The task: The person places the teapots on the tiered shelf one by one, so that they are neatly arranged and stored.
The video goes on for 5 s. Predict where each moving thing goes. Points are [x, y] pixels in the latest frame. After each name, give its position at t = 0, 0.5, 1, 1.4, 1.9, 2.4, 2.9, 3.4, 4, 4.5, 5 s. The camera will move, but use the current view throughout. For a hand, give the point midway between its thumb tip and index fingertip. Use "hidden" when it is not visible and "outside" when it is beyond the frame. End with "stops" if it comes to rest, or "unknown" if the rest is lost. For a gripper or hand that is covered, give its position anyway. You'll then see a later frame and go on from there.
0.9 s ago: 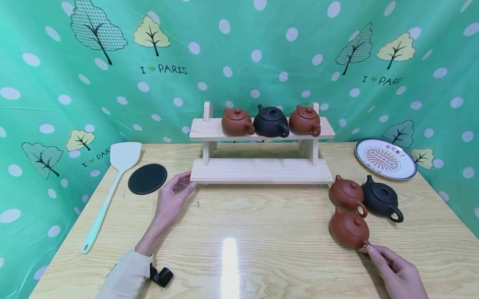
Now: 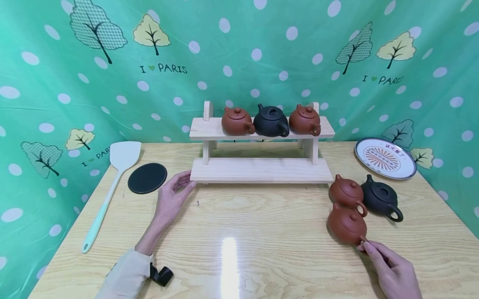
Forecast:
round brown clay teapot: [347, 225] [335, 220] [322, 212] [310, 204] [298, 197] [287, 190] [277, 183] [267, 177] [254, 171] [244, 168] [241, 164]
right hand: [363, 244] [352, 239] [338, 229] [327, 220] [314, 211] [303, 204] [293, 196] [281, 189] [266, 182] [255, 178] [249, 175]

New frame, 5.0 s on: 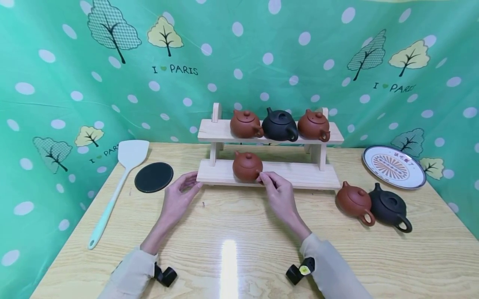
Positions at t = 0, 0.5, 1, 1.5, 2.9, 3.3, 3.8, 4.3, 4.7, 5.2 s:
right hand: [256, 178] [252, 178] [249, 178] [258, 177] [331, 196] [354, 204] [377, 210] [382, 212] [379, 214] [373, 219]

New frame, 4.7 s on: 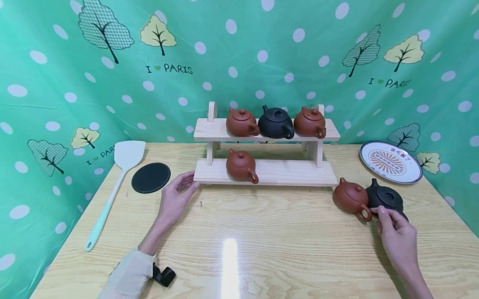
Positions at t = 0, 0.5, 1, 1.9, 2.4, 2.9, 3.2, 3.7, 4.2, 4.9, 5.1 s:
round brown clay teapot: [351, 198] [351, 198] [351, 198] [350, 198] [351, 199] [353, 196] [354, 195] [352, 193] [344, 192] [330, 187] [326, 185]
right hand: [376, 209] [370, 214] [363, 211] [364, 213] [365, 214] [368, 211] [369, 211] [367, 211] [360, 209] [345, 205] [341, 203]

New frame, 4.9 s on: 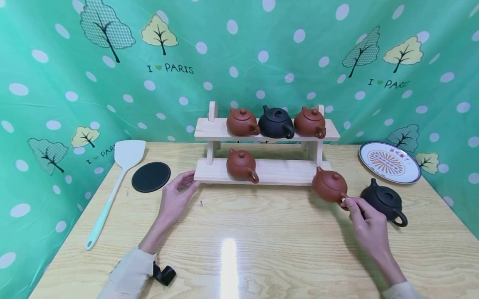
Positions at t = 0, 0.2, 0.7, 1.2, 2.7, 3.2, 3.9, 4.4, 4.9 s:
round brown clay teapot: [330, 186] [325, 185] [315, 181] [303, 177] [282, 169] [277, 168] stops
right hand: [345, 204] [341, 202] [329, 198] [317, 193] [293, 183] [289, 182] [286, 181] [285, 179] [294, 179]

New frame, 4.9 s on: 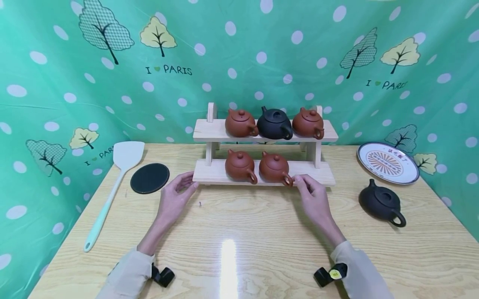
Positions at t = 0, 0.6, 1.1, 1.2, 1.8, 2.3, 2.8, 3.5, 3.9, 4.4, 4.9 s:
right hand: [292, 180] [316, 185] [346, 193] [352, 195] [385, 205] [405, 213] [408, 217] [399, 218] [400, 219] [397, 219] [391, 214]

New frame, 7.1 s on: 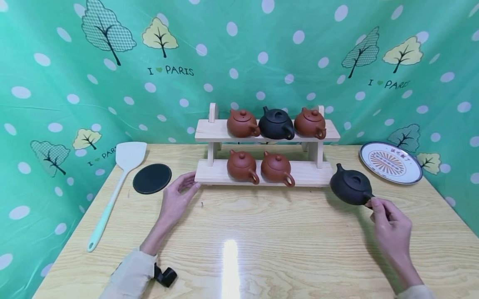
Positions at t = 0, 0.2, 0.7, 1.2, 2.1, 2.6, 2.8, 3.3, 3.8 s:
black clay teapot: [352, 187] [348, 185] [339, 183] [332, 180] [319, 175] [315, 172] [312, 171] [309, 170] [309, 169]
right hand: [372, 203] [368, 202] [359, 198] [351, 195] [336, 188] [330, 185] [328, 185] [325, 183] [322, 182]

